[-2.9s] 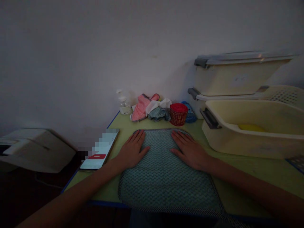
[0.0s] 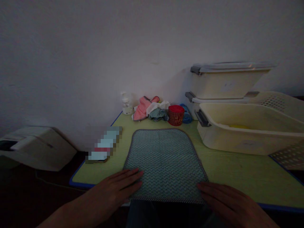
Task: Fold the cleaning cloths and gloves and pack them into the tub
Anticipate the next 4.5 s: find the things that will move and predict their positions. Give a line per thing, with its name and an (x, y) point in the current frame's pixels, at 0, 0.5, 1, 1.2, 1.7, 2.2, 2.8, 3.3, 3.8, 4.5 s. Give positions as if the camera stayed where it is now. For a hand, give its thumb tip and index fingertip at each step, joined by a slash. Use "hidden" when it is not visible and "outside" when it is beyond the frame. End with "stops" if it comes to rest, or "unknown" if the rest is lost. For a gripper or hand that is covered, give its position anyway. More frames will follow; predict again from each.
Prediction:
teal cleaning cloth with grey trim: (164, 161) (166, 165) (168, 171) (167, 168) (167, 166) stops

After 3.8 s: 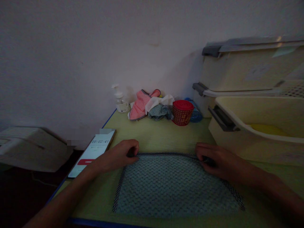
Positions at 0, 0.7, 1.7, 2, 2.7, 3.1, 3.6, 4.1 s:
teal cleaning cloth with grey trim: (171, 184) (172, 182) (171, 181) (170, 179) (165, 168) (164, 161) (167, 160) (168, 162)
left hand: (136, 158)/(133, 156) (133, 158)/(131, 157) (133, 153)/(132, 153) (130, 153)/(132, 155) (129, 146)/(130, 148) (131, 141)/(133, 137) (140, 141)/(143, 138) (151, 162)/(154, 141)
right hand: (204, 161)/(204, 165) (203, 160)/(204, 164) (199, 152)/(201, 160) (199, 149)/(201, 158) (197, 144)/(195, 140) (196, 142)/(193, 137) (203, 138)/(193, 133) (192, 156)/(181, 141)

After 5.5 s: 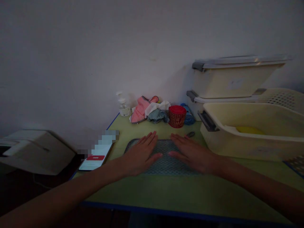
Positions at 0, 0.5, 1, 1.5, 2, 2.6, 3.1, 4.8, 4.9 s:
teal cleaning cloth with grey trim: (164, 156) (160, 156) (159, 157) (156, 157) (160, 156) (159, 157) (158, 157) (162, 157) (161, 157)
left hand: (161, 156)/(157, 138) (161, 169)/(161, 148) (145, 168)/(145, 147) (133, 164)/(137, 147) (130, 165)/(136, 148) (133, 164)/(137, 147) (133, 164)/(136, 147) (137, 154)/(141, 142) (137, 154)/(142, 142)
right hand: (167, 155)/(169, 138) (161, 167)/(161, 145) (167, 169)/(166, 147) (171, 170)/(170, 148) (110, 168)/(124, 145) (153, 164)/(155, 145) (176, 163)/(176, 145) unknown

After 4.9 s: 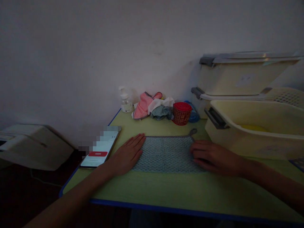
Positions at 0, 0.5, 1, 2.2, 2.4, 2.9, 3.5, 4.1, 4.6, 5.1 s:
left hand: (142, 150)/(145, 138) (142, 150)/(146, 139) (142, 151)/(145, 138) (136, 157)/(141, 142) (135, 156)/(141, 142) (136, 156)/(141, 142) (136, 157)/(141, 142) (135, 156)/(141, 142) (131, 155)/(138, 144) (132, 154)/(138, 143)
right hand: (188, 157)/(189, 161) (162, 168)/(160, 171) (196, 162)/(203, 171) (178, 156)/(173, 155) (151, 171)/(142, 165) (198, 168)/(189, 167) (149, 158)/(142, 154) (196, 156)/(186, 153) (142, 166)/(136, 163) (162, 164)/(157, 167)

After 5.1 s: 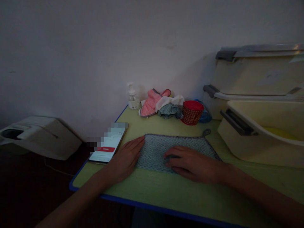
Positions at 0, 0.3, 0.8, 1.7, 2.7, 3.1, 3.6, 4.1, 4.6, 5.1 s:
left hand: (139, 153)/(146, 141) (137, 153)/(146, 141) (137, 152)/(145, 141) (139, 151)/(142, 132) (138, 151)/(143, 135) (139, 151)/(144, 137) (139, 152)/(145, 140) (166, 153)/(170, 137) (166, 159)/(164, 141) (163, 160)/(162, 142)
right hand: (171, 166)/(165, 168) (148, 169)/(140, 169) (149, 161)/(145, 162) (164, 153)/(160, 153) (166, 142)/(161, 142) (151, 153)/(149, 137) (202, 161)/(201, 143) (172, 151)/(168, 137) (189, 164)/(189, 144) (203, 171)/(198, 149)

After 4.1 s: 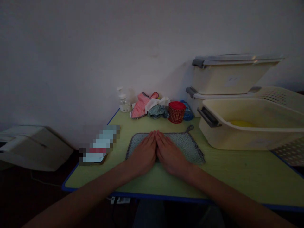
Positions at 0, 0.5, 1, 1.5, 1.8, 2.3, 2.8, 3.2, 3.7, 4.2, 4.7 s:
teal cleaning cloth with grey trim: (162, 148) (163, 149) (164, 149) (162, 154) (161, 153) (161, 154) (167, 151) (176, 151) (177, 151) stops
left hand: (153, 148)/(157, 135) (153, 154)/(153, 139) (151, 155)/(150, 139) (143, 156)/(145, 138) (133, 149)/(126, 134) (134, 146)/(120, 128) (141, 134)/(135, 116) (185, 167)/(199, 157) (186, 165)/(190, 169) (194, 174)/(196, 177) (200, 173)/(197, 179)
right hand: (158, 146)/(155, 134) (174, 156)/(174, 139) (185, 161)/(182, 143) (190, 179)/(183, 157) (195, 175)/(187, 166) (198, 177)/(188, 170) (200, 177)/(189, 172) (199, 178)/(188, 175) (204, 174)/(199, 184) (208, 172)/(205, 187) (208, 172)/(206, 187)

